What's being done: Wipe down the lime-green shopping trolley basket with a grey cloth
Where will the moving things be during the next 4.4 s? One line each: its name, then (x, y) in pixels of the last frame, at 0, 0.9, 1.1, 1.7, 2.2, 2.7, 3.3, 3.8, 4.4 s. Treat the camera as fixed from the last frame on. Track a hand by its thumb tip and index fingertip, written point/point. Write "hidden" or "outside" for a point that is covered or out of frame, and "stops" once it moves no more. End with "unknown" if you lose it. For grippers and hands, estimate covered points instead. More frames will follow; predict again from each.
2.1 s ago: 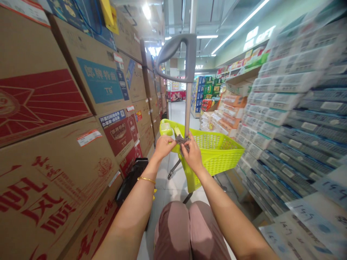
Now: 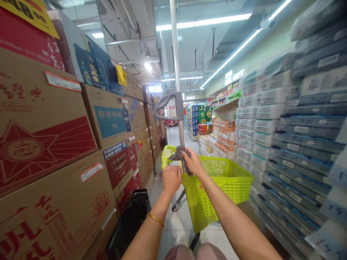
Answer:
lime-green shopping trolley: (210, 182) (208, 184) (208, 184) (205, 184) (206, 184) (205, 182) (205, 181) stops
grey cloth: (182, 157) (179, 148) (180, 154) (176, 140) (179, 164) (181, 171) (182, 176) (194, 177) (183, 175)
left hand: (179, 167)/(179, 172) (176, 153)/(181, 157) (176, 157)/(180, 161) (177, 158)/(181, 159) (175, 172)/(178, 172) stops
right hand: (182, 152)/(180, 150) (178, 142)/(176, 141) (179, 149)/(177, 147) (176, 133)/(175, 133) (180, 162)/(178, 160) (183, 170)/(180, 170) (185, 176)/(183, 176) (194, 177)/(193, 181) (183, 176)/(182, 178)

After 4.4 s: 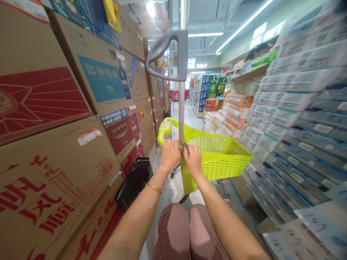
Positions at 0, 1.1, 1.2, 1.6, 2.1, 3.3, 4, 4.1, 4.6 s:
lime-green shopping trolley: (206, 154) (205, 151) (205, 150) (202, 148) (199, 148) stops
grey cloth: (185, 148) (190, 145) (190, 145) (189, 147) (186, 145) (188, 155) (189, 155) (189, 153) (188, 151)
left hand: (179, 145)/(179, 146) (178, 145)/(178, 136) (179, 148)/(174, 140) (175, 150)/(180, 152) stops
right hand: (185, 149)/(184, 151) (191, 145)/(189, 147) (190, 145)/(189, 147) (190, 146)/(188, 145) (179, 153)/(178, 150) (181, 159)/(181, 157) (181, 161)/(181, 159) (181, 158)/(181, 155) (181, 154)/(181, 152)

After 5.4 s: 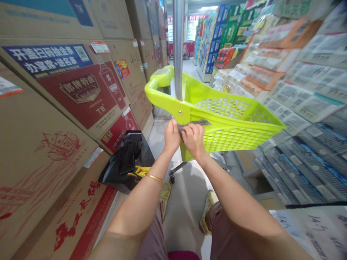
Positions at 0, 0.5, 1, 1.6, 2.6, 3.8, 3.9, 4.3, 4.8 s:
grey cloth: (194, 124) (194, 118) (196, 130) (196, 128) (195, 131) (190, 129) (189, 125) (189, 129) (190, 123)
left hand: (176, 119)/(180, 123) (175, 120)/(180, 124) (179, 127)/(184, 128) (182, 130)/(185, 133) (180, 129)/(184, 131) (176, 130)/(180, 131) (177, 133)/(180, 135) stops
right hand: (182, 132)/(182, 128) (181, 127)/(179, 123) (184, 139)/(183, 136) (186, 136)/(185, 133) (186, 140)/(183, 137) (182, 137)/(182, 134) (182, 133)/(181, 129) (182, 137)/(181, 133) (183, 133)/(181, 128)

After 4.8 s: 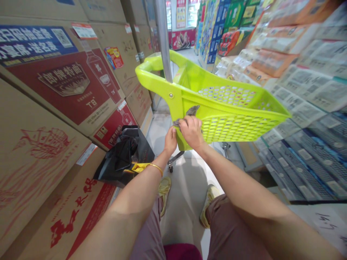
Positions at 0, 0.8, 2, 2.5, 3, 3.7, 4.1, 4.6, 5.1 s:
lime-green shopping trolley: (209, 105) (209, 107) (206, 106) (209, 106) (207, 107) (206, 108) (204, 107) (200, 105) (199, 105)
grey cloth: (188, 116) (188, 118) (186, 121) (186, 107) (188, 114) (188, 118) (185, 117) (186, 100) (198, 103)
left hand: (176, 128)/(179, 127) (175, 129)/(179, 129) (171, 115)/(176, 120) (172, 113)/(176, 117) (171, 114)/(174, 116) (168, 113)/(173, 118) (165, 114)/(170, 119) (164, 109)/(159, 106) (172, 110)/(154, 103)
right hand: (180, 127)/(178, 122) (180, 130)/(178, 125) (179, 129)/(178, 127) (178, 112)/(178, 108) (178, 122)/(177, 119) (178, 126)/(178, 124) (176, 122)/(177, 120) (176, 111)/(175, 107) (186, 110)/(187, 107)

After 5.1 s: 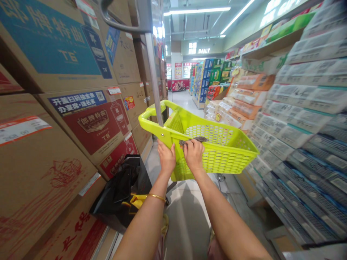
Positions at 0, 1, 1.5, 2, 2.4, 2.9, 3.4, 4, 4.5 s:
grey cloth: (194, 140) (184, 146) (192, 144) (193, 143) (184, 149) (190, 147) (195, 143) (183, 150) (182, 150)
left hand: (173, 144)/(159, 139) (172, 145)/(160, 140) (173, 145)/(161, 140) (172, 146)/(159, 140) (173, 151)/(167, 149) stops
right hand: (185, 145)/(185, 142) (176, 152)/(176, 148) (185, 149)/(186, 145) (186, 149)/(186, 145) (175, 156)/(176, 154) (181, 153)/(182, 150) (188, 150)/(189, 146) (177, 158)/(176, 156) (177, 158)/(177, 156)

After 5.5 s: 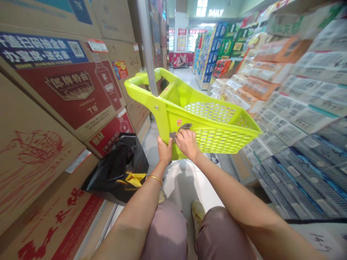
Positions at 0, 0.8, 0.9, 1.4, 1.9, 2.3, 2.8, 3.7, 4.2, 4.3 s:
grey cloth: (182, 129) (183, 134) (182, 130) (185, 148) (184, 138) stops
left hand: (171, 139)/(164, 135) (173, 139)/(161, 135) (173, 139)/(162, 135) (173, 139)/(163, 136) (173, 140)/(164, 136) (174, 139)/(163, 136) (173, 139)/(163, 136) (172, 140)/(163, 136) (167, 141)/(155, 137) (170, 143)/(161, 139)
right hand: (176, 139)/(175, 135) (179, 141)/(179, 138) (178, 138)/(178, 135) (180, 153)/(180, 150) (177, 143)/(178, 141) (179, 148)/(179, 145) stops

